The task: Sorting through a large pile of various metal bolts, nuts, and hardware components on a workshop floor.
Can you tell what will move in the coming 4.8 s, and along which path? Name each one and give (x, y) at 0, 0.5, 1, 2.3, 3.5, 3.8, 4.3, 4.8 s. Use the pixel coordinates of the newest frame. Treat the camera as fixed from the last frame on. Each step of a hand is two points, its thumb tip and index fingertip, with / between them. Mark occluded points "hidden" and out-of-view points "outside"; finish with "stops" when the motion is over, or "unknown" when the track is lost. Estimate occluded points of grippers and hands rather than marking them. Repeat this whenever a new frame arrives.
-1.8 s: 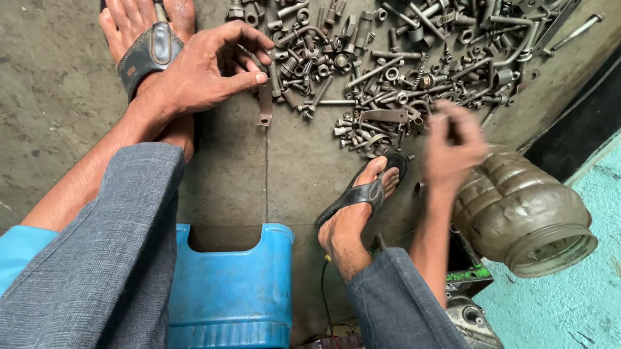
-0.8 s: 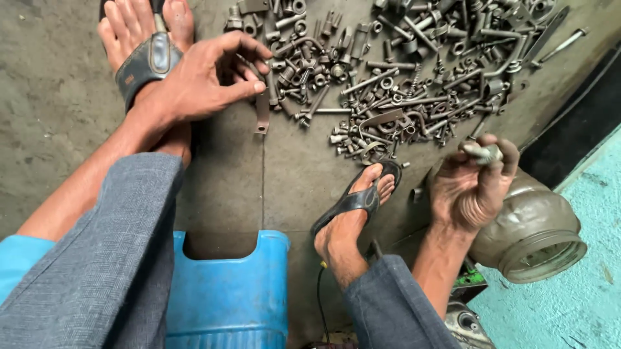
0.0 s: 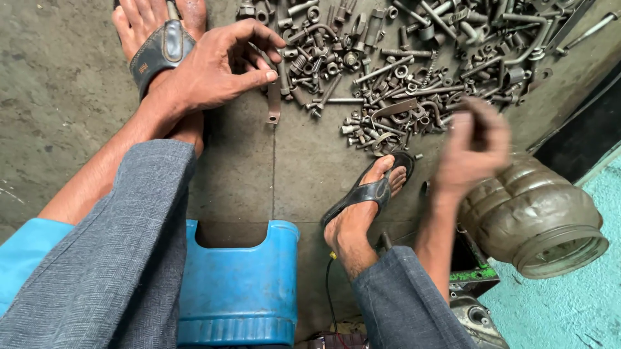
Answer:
thick silver metal ring: hidden hidden hidden (484, 127) (398, 179) (375, 202) (376, 215) (398, 235)
thin hose clamp ring: (385, 141) (385, 141) (409, 138) (398, 151) stops
flat brown metal bracket: (395, 108) (473, 100) (482, 91) stops
left hand: (273, 76)/(279, 44) (277, 74)/(283, 42) (277, 75)/(285, 43) (273, 76)/(280, 44) (353, 235)/(414, 132) (340, 246)/(377, 184) (340, 247)/(376, 210) (360, 257)/(368, 220)
right hand: (463, 114)/(471, 105) (477, 128)/(474, 112) (395, 146)/(418, 134) (473, 118)/(486, 105) (379, 191)/(409, 182) (370, 227)/(388, 210) (378, 250)/(384, 198) (406, 231)/(395, 212)

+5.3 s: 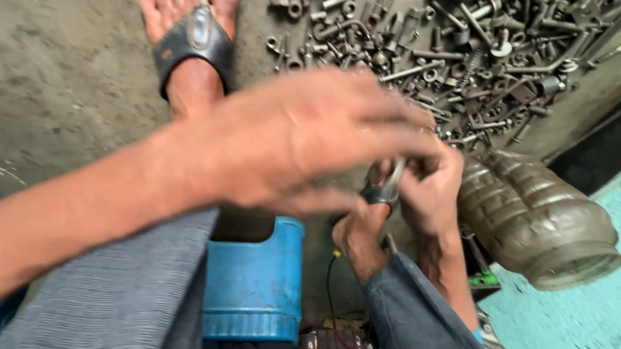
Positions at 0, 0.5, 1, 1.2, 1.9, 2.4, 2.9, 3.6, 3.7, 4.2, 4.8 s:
thick silver metal ring: (393, 176) (484, 115) hidden hidden hidden hidden hidden hidden hidden hidden hidden
thin flat washer: hidden hidden hidden (489, 135) (501, 117) (473, 138) (445, 168) (319, 123) (316, 115) (308, 107) (301, 111)
left hand: (366, 211)/(435, 146) (339, 143)/(359, 92) (312, 118)/(328, 70) (306, 110)/(320, 70) (302, 97)/(311, 61) (300, 96)/(310, 62) (300, 102)/(310, 66) (317, 127)/(323, 116) (314, 119)/(318, 103) (302, 113)/(312, 99) (296, 118)/(305, 103)
right hand: (387, 164)/(391, 154) (496, 126)/(497, 128) (485, 136)/(503, 132) (478, 130)/(499, 118) (509, 126)/(511, 129) (474, 148)/(490, 144) (448, 185)/(438, 189) (377, 125)/(374, 108) (564, 12)/(571, 17) outside outside

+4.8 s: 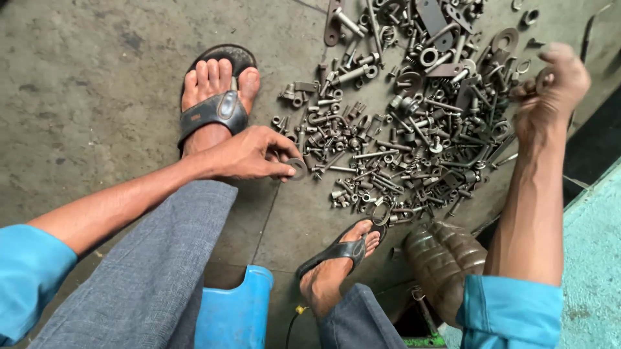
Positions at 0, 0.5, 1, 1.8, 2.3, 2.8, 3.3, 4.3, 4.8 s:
thin flat washer: (295, 169) (282, 164) (280, 162) (278, 159) (276, 155) (240, 196) (248, 183) (263, 156) (264, 144)
large recessed washer: (545, 80) (516, 23) outside outside stops
large flat washer: hidden outside outside outside outside outside outside (235, 248) (465, 106)
left hand: (291, 173)/(298, 163) (277, 173)/(286, 162) (281, 164)/(291, 152) (275, 167)/(286, 157) (270, 161)/(285, 150) (244, 184)/(258, 176) (250, 166)/(265, 156) (262, 163)/(274, 148) (261, 149)/(279, 136)
right hand: (572, 54)/(555, 57) (524, 17)/(541, 20) outside outside outside (533, 13)/(542, 5) outside (324, 214)/(325, 233) (481, 111)/(485, 94)

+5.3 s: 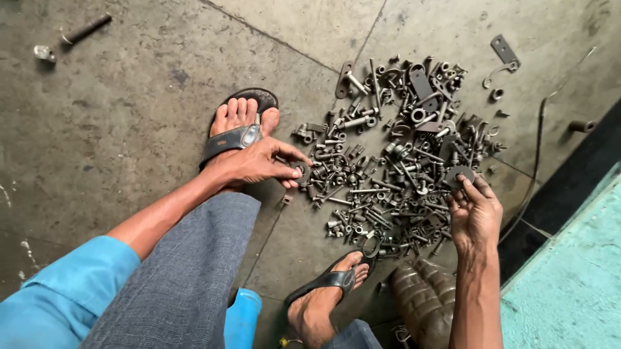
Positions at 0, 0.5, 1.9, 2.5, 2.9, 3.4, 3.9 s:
thin flat washer: (299, 174) (297, 171) hidden (281, 161) stops
large flat washer: (460, 177) hidden outside stops
large dark washer: hidden hidden hidden (416, 144) (423, 142) (414, 155) (401, 173)
left hand: (297, 175)/(311, 166) (295, 173)/(309, 165) (286, 181)/(301, 170) (286, 173)/(295, 165) stops
right hand: (467, 179)/(469, 169) (398, 138)/(411, 129) (296, 108)/(304, 105) (421, 173)/(441, 159) (409, 144)/(433, 131) (410, 146)/(416, 132) (408, 178)/(415, 171)

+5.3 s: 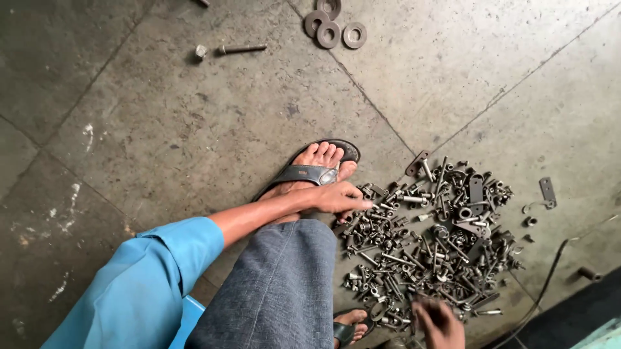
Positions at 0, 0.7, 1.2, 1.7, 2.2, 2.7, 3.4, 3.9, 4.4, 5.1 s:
left hand: (367, 209)/(349, 213) (364, 206)/(377, 208) (367, 208)/(375, 207) (376, 205)/(382, 199) (342, 109)/(341, 88) (384, 199)/(399, 186) (355, 227)/(370, 227) (353, 227)/(370, 226) (357, 231)/(366, 229) (359, 228)/(365, 227)
right hand: (417, 307)/(419, 300) (354, 274)/(378, 250) (369, 274)/(380, 269) (359, 282)/(379, 267) (386, 277)/(400, 270) (399, 287)/(408, 275) (476, 319)/(479, 315) (447, 282)/(479, 285) (521, 305)/(525, 305) (549, 263)/(551, 258)

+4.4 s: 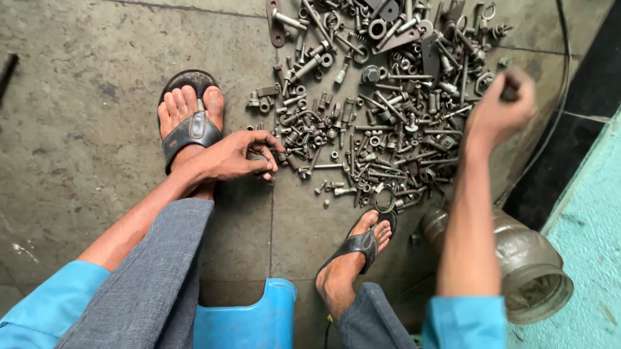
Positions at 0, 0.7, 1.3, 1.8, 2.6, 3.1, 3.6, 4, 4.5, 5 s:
thin flat washer: (260, 161) (256, 159) (259, 160) (257, 159) (295, 148) (330, 138) (318, 137) (321, 137) (323, 151) (330, 157)
short steel bolt: hidden hidden (518, 25) (524, 50) (356, 142) (323, 136) (311, 135) (313, 137) (320, 154) (332, 159)
small steel nut: hidden hidden hidden hidden (499, 60) (525, 70) (543, 77) (554, 81) (321, 162) (334, 163)
left hand: (272, 168)/(283, 155) (270, 164)/(280, 155) (271, 165)/(282, 156) (271, 166)/(281, 156) (353, 155)/(368, 138) (322, 134)/(342, 130) (311, 139)/(333, 131) (310, 137)/(332, 135) (315, 151)/(334, 143) (322, 168)/(331, 142)
right hand: (499, 77)/(504, 74) outside (509, 31)/(522, 19) (532, 44)/(530, 54) (362, 151)/(363, 135) (502, 54)/(513, 43) (523, 42)/(528, 47) (566, 92)/(547, 90) (324, 176)/(342, 154) (334, 171)/(342, 148)

